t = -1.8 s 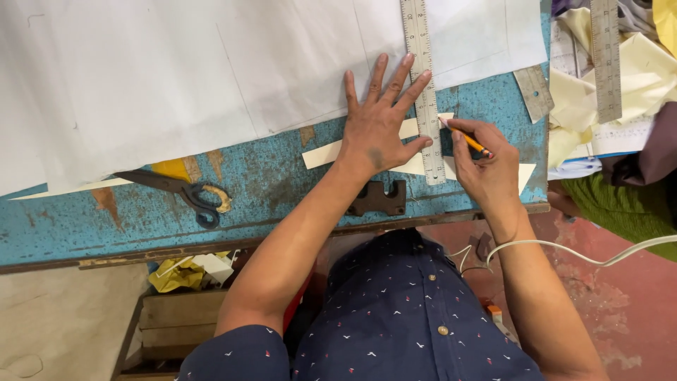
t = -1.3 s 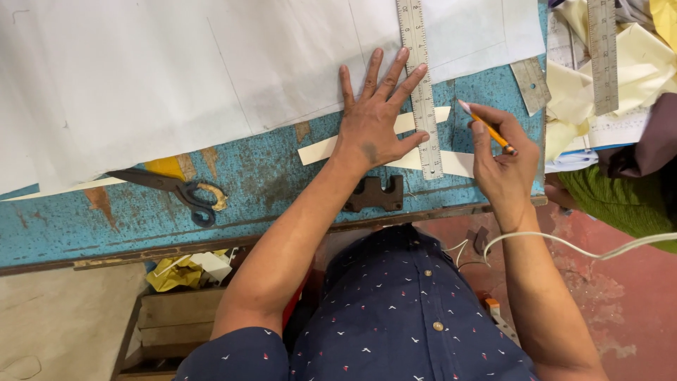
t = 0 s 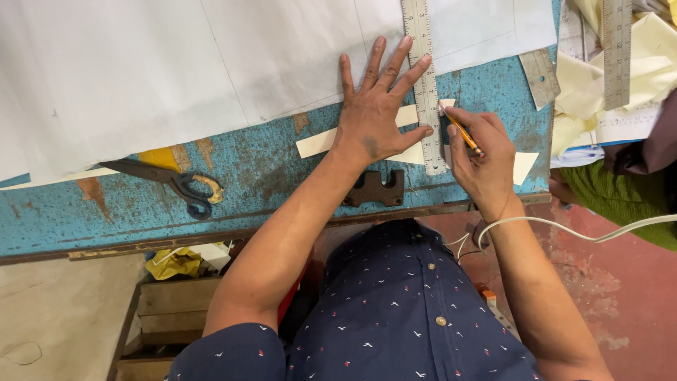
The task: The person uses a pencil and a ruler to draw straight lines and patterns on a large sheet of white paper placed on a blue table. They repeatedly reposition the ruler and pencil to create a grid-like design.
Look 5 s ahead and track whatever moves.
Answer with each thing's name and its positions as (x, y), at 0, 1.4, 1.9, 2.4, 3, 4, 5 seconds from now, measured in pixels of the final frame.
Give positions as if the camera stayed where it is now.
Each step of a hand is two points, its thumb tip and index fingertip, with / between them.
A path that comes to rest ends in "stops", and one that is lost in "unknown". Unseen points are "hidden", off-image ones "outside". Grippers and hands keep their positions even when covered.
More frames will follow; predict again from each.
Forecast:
yellow pencil: (462, 131) (485, 129) (454, 125) (467, 140) (476, 127) (502, 132) (526, 115)
short steel ruler: (422, 72) (423, 70) (423, 73) (424, 69) (437, 45) (477, 54) (479, 63)
left hand: (431, 129)/(429, 59) (430, 131)/(429, 59) (431, 130)/(429, 60) (432, 128)/(430, 59) (416, 129)/(406, 106) (424, 119)/(426, 118) (421, 117)/(422, 123)
right hand: (452, 126)/(446, 110) (482, 131)/(480, 119) (454, 135)/(449, 119) (473, 147)/(465, 137) (461, 140)/(476, 135) (483, 147)/(489, 113) (515, 121)/(502, 123)

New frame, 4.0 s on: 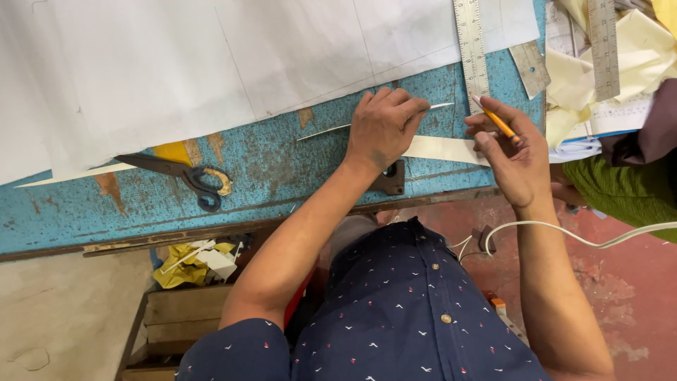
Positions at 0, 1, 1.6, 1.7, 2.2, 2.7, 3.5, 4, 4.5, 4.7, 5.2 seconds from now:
yellow pencil: (497, 120) (520, 105) (499, 107) (479, 118) (497, 164) (491, 162) (462, 145) stops
short steel ruler: (471, 48) (473, 57) (467, 59) (443, 62) (361, 120) (363, 124) (363, 125) (362, 125) (396, 81) (417, 55) (413, 64)
left hand: (423, 111)/(426, 111) (421, 111)/(421, 117) (423, 84)/(422, 70) (430, 76)/(420, 45) (374, 120)/(375, 106) (376, 124)/(377, 112) (376, 126)/(376, 115) (376, 126)/(376, 116) (401, 77)/(401, 56) (419, 56)/(404, 20) (435, 137)/(428, 71)
right hand: (480, 135)/(485, 102) (510, 110)/(498, 114) (475, 115)/(489, 119) (452, 129)/(470, 136) (481, 156)/(471, 167) (511, 140)/(464, 164) (452, 140)/(450, 128) (455, 138)/(451, 125) stops

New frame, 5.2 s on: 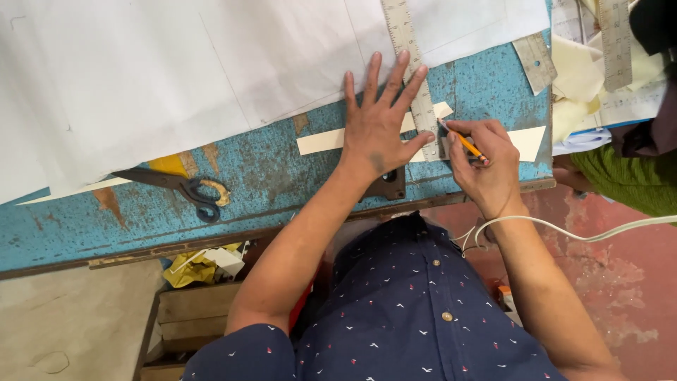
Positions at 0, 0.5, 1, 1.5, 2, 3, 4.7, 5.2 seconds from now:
yellow pencil: (463, 142) (464, 143) (465, 133) (489, 154) (479, 114) (491, 132) (452, 112) (388, 123)
short steel ruler: (408, 61) (414, 61) (413, 61) (413, 58) (430, 43) (358, 142) stops
left hand: (434, 135)/(424, 68) (435, 137)/(428, 69) (434, 137)/(428, 70) (436, 136)/(426, 69) (416, 130)/(400, 112) (417, 130)/(413, 136) unknown
right hand: (454, 134)/(447, 126) (454, 134)/(447, 126) (455, 126)/(450, 114) (477, 140)/(466, 144) (458, 123)/(481, 112) (466, 125)/(470, 123) (441, 127)/(446, 125) (396, 124)/(389, 121)

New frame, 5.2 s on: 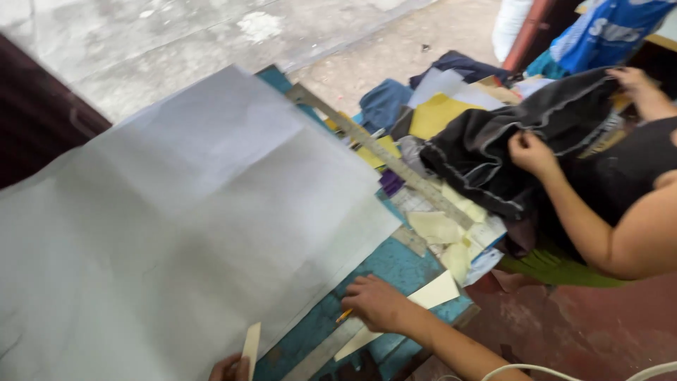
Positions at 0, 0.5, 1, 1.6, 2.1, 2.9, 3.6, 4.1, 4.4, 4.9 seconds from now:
yellow pencil: (345, 314) (363, 286) (373, 298) (390, 267) (376, 211) (377, 242) (373, 236) (377, 233) (372, 241) (371, 242)
narrow curved cream paper strip: hidden (280, 304) (336, 269) (340, 245) (342, 248) (337, 275) (337, 281) (333, 284) stops
right hand: (351, 313)/(345, 312) (361, 293)/(351, 284) (360, 305)/(363, 300) (389, 274)/(379, 268) (369, 219)/(368, 211) (377, 251)/(371, 240) (371, 247)/(372, 240) (372, 245)/(377, 238) (378, 245)/(374, 238) (377, 248)/(374, 240)

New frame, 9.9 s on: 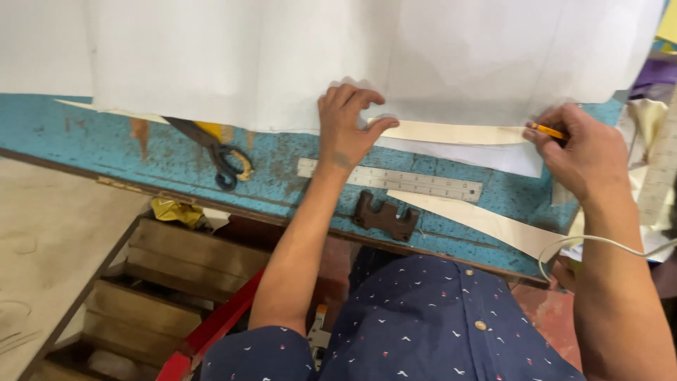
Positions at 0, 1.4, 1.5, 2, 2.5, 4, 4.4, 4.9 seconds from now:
yellow pencil: (547, 130) (544, 128) (544, 127) (543, 126) (547, 128) (546, 128) (529, 96) (407, 111)
left hand: (399, 120)/(383, 105) (398, 125)/(404, 117) (402, 138)/(421, 126) (468, 171)/(455, 131) (466, 170)/(456, 131) (476, 181)/(470, 132) (476, 184)/(471, 131) (472, 186)/(459, 153)
right hand: (531, 133)/(542, 128) (529, 133)/(541, 128) (529, 132)/(542, 129) (531, 131)/(541, 127) (530, 131)/(543, 127) (529, 132)/(542, 130) (526, 76)/(498, 97) (393, 118)/(388, 109)

